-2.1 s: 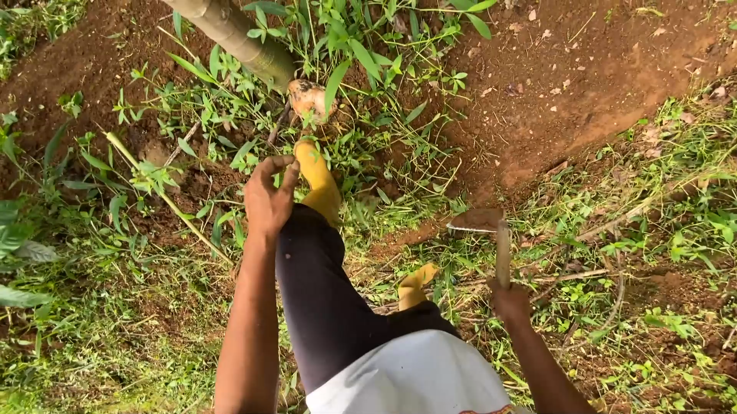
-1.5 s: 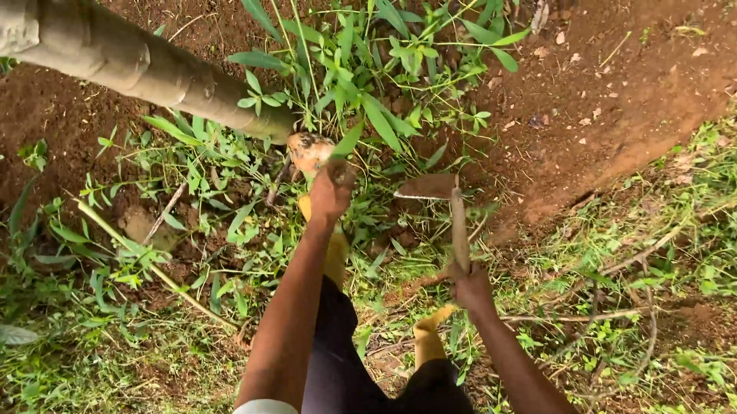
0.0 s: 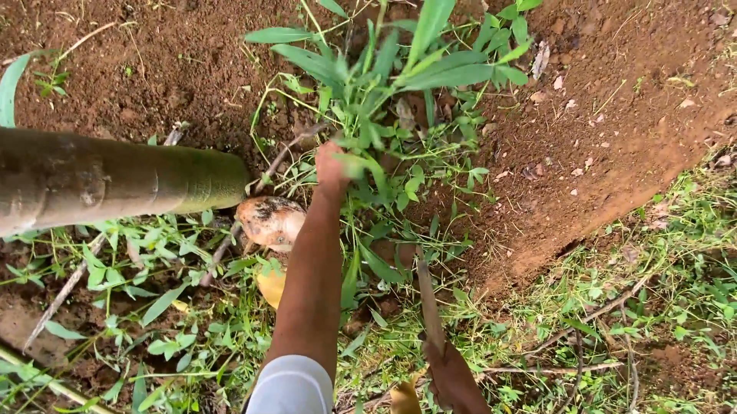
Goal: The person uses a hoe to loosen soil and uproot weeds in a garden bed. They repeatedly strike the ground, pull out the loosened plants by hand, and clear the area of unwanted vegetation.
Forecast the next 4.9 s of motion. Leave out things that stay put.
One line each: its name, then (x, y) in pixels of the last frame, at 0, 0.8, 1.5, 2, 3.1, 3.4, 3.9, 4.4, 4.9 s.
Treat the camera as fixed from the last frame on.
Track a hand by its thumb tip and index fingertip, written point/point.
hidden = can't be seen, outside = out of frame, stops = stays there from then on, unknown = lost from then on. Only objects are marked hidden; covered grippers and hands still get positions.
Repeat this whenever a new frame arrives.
short hoe with wooden handle: (427, 293) (427, 310) (468, 312) (457, 283) (447, 219) (444, 232) (479, 271) (473, 201) (473, 182)
rotten orange-white fruit: (272, 222) (296, 245) (329, 298) stops
bunch of broad-bladed weeds: (374, 92) (360, 205) (394, 245) (405, 279) stops
long-stemmed grassy weeds: hidden hidden (327, 152) (327, 152) (301, 80) (301, 112) (305, 161) (279, 131) (279, 131)
left hand: (342, 159)/(344, 157) (366, 295)/(352, 303) (413, 326)/(412, 326) (386, 245)/(365, 237) (325, 90)/(329, 102) (337, 148)/(336, 165) (385, 255)/(384, 228) (425, 123)/(408, 101) (428, 84)/(442, 47)
right hand: (425, 344)/(423, 353) (423, 354)/(420, 367) (454, 391)/(462, 381) (439, 364)/(449, 358) (434, 291)/(442, 292) (426, 296)/(430, 301) (453, 340)/(456, 344) (469, 253)/(483, 237) (475, 228)/(489, 218)

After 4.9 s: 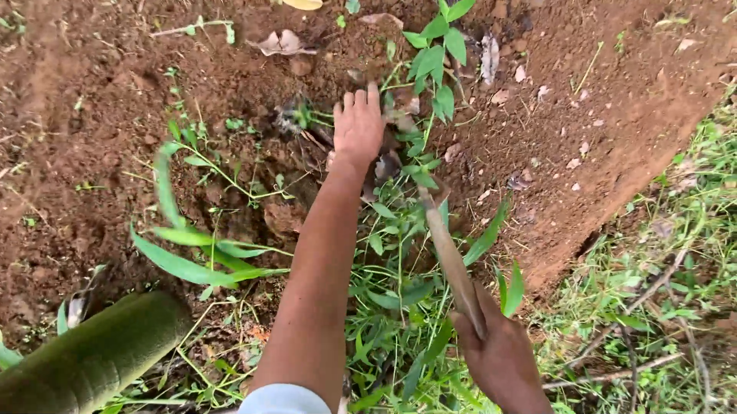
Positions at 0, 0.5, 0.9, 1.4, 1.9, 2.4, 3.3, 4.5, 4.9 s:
short hoe with wooden handle: (443, 247) (440, 258) (473, 291) (473, 348) (438, 343) (446, 349) (474, 371) (470, 383) outside
dark brown stick: outside outside outside outside outside outside outside (260, 388) outside
long-stemmed grassy weeds: (207, 247) (207, 247) (207, 247) (244, 301) (232, 302) (232, 302) (232, 302) (248, 344) (317, 354)
leafy vine weed: (435, 63) (463, 95) (528, 146) (414, 190) (409, 177) (394, 200) (406, 221) (406, 221) (416, 257)
left hand: (368, 125)/(371, 81) (406, 200)/(386, 173) (366, 232)/(385, 199) (378, 316)/(365, 293) (347, 270)/(300, 258) (351, 291)/(338, 275) (372, 315)/(320, 310) (358, 357)/(358, 318) (431, 377)/(411, 357)
right hand: (456, 313)/(474, 284) (442, 318)/(464, 291) (477, 365)/(486, 331) outside/(485, 408) outside/(459, 402) outside/(467, 401) outside outside outside

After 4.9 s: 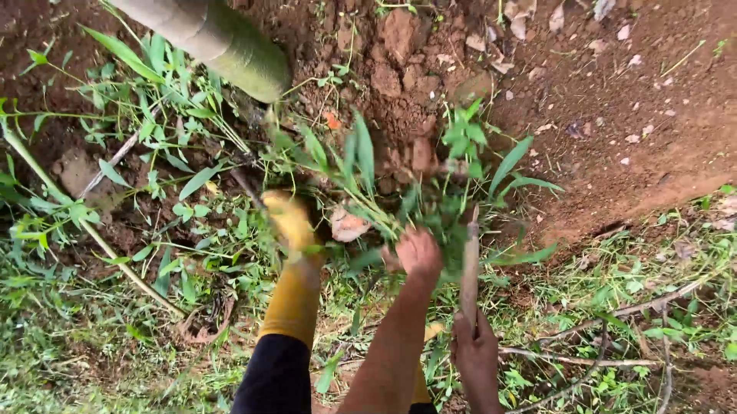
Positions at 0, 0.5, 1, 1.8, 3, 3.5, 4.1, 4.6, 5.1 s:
short hoe with wooden handle: (470, 262) (472, 280) (415, 241) (358, 209) (393, 236) (359, 241) (358, 236) (355, 234) (349, 228)
dark brown stick: (256, 201) (252, 179) stops
long-stemmed grassy weeds: (351, 178) (340, 214) (308, 208) hidden hidden hidden hidden hidden hidden
leafy vine weed: (463, 144) (452, 163) (452, 163) hidden hidden hidden hidden hidden hidden
clump of leafy weeds: (173, 92) (173, 92) (173, 92) (173, 92) (173, 92) (173, 92) (181, 91) (161, 134) (180, 203)
left hand: (428, 248)/(417, 230) (411, 279)/(406, 274) (372, 220)/(360, 209) (281, 180)/(283, 152) (353, 277)/(350, 261) (318, 289)/(319, 272) (263, 167)/(274, 134) (256, 175)/(256, 154) (281, 208)/(279, 223)
right hand: (458, 315)/(457, 311) (451, 350)/(458, 340) (405, 331)/(428, 311) (350, 293)/(380, 267) (387, 333)/(407, 310) (362, 330)/(381, 303) (349, 325)/(379, 293) (345, 317)/(368, 294) (345, 312)/(370, 285)

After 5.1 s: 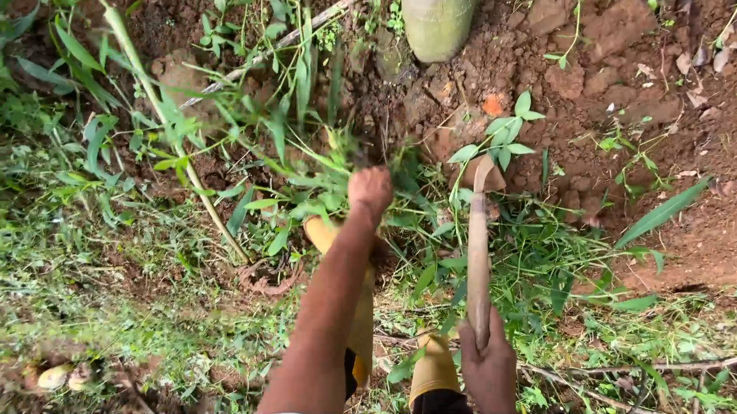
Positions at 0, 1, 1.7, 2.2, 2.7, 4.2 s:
short hoe with wooden handle: (478, 236) (482, 237) (473, 239) (484, 236) (484, 261) (390, 188)
clump of leafy weeds: (299, 155) (320, 187) (320, 187) (334, 210) (334, 218) (302, 214)
left hand: (381, 183)/(376, 198) (387, 180)/(380, 155) (411, 146)/(390, 136) (404, 232)/(406, 217) (389, 239)/(385, 197) (332, 184)/(322, 174)
right hand: (462, 326)/(485, 301) (470, 326)/(493, 305) (446, 322)/(475, 305) (472, 321)/(487, 306) (465, 369)/(481, 351) (401, 276)/(410, 266)

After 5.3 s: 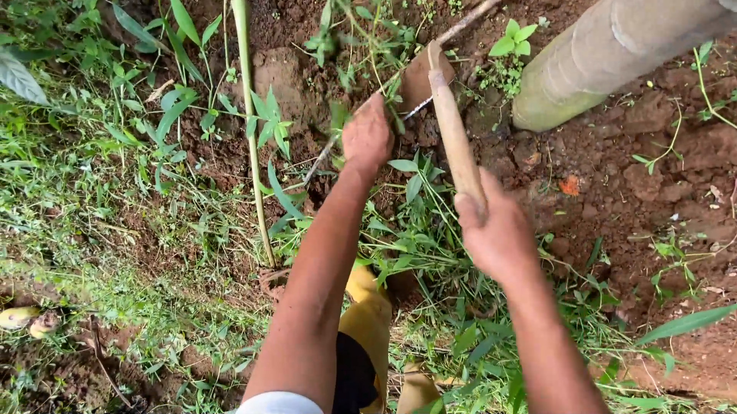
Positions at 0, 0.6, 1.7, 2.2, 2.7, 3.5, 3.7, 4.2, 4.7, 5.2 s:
short hoe with wooden handle: (449, 121) (479, 239) (484, 153) (450, 129) (463, 251) (477, 220) (482, 274) (501, 221) (504, 247) (491, 265)
pale dry stick: (386, 90) (386, 90) (345, 120) (355, 162) (394, 247) (394, 253) (402, 260) (408, 287) (409, 287) (409, 278)
left hand: (376, 119)/(380, 117) (409, 200)/(411, 196) (336, 156)/(332, 146) (363, 199)/(365, 189) (380, 291)/(398, 277) (393, 294)/(388, 290) (397, 311)/(395, 302) (413, 319)/(406, 315) (418, 312)/(412, 310) (410, 313)/(409, 300)
right hand: (464, 203)/(477, 176) (459, 334)/(469, 322) (452, 260)/(463, 257) (435, 225)/(451, 215) (450, 336)/(460, 334) (462, 306)/(474, 297) (468, 348)/(474, 346) (464, 300)/(470, 296) (491, 329)/(500, 321) (507, 347)/(512, 331)

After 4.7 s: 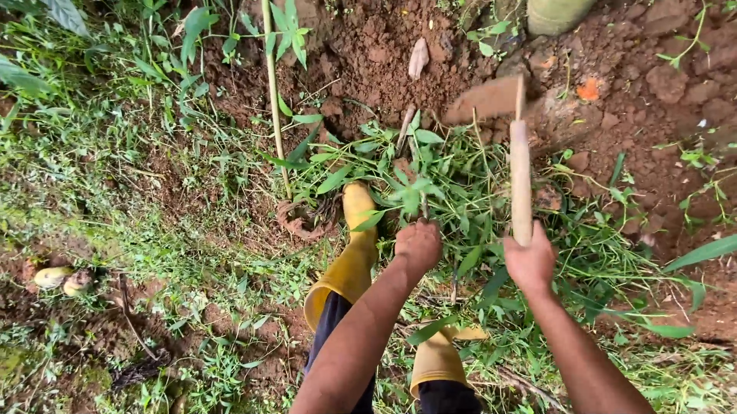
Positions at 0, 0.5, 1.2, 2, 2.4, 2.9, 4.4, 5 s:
short hoe with wooden handle: (519, 155) (507, 186) (507, 219) (552, 153) (543, 149) (531, 153) (519, 178) (506, 190)
left hand: (432, 238)/(426, 239) (425, 244)/(423, 234) (427, 248)/(422, 243) (453, 244)/(451, 210) (438, 238)/(446, 208) (449, 245)/(445, 215) (444, 257)/(448, 226) (446, 254)/(452, 229)
right hand: (507, 239)/(515, 233) (523, 264)/(528, 252) (505, 298)/(515, 286) (554, 237)/(563, 231) (572, 230)/(583, 214) (562, 232)/(577, 202) (527, 261)/(533, 252) (514, 276)/(520, 261)

